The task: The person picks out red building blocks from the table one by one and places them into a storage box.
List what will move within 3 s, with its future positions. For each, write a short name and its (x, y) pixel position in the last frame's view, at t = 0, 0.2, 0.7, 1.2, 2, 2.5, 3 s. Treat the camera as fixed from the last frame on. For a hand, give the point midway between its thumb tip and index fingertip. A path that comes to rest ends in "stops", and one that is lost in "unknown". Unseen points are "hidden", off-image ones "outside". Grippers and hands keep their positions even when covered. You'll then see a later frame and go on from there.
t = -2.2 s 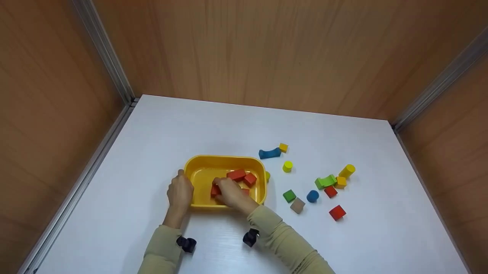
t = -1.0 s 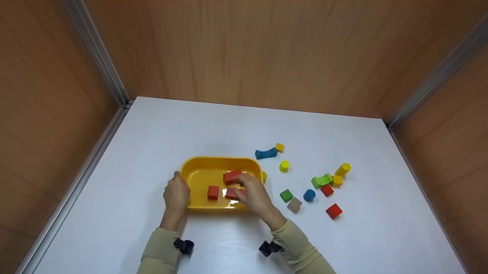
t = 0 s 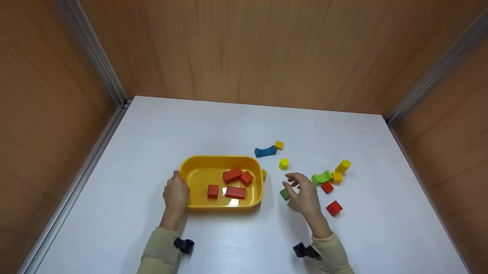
red cube block: (334, 209) (334, 209) (334, 209) (334, 209) (334, 207) (331, 205) (322, 199)
right hand: (280, 180) (292, 183) (315, 193) (330, 202) (330, 206) (326, 204) (317, 198)

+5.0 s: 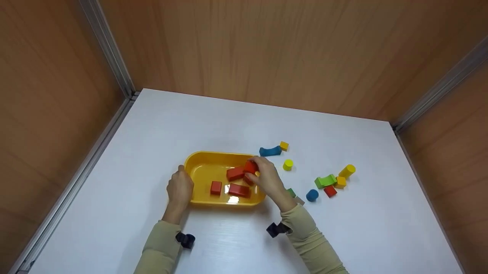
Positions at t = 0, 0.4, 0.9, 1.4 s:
red cube block: (251, 167) (236, 168) (223, 166) (217, 165)
right hand: (243, 168) (228, 168) (218, 167) (214, 167)

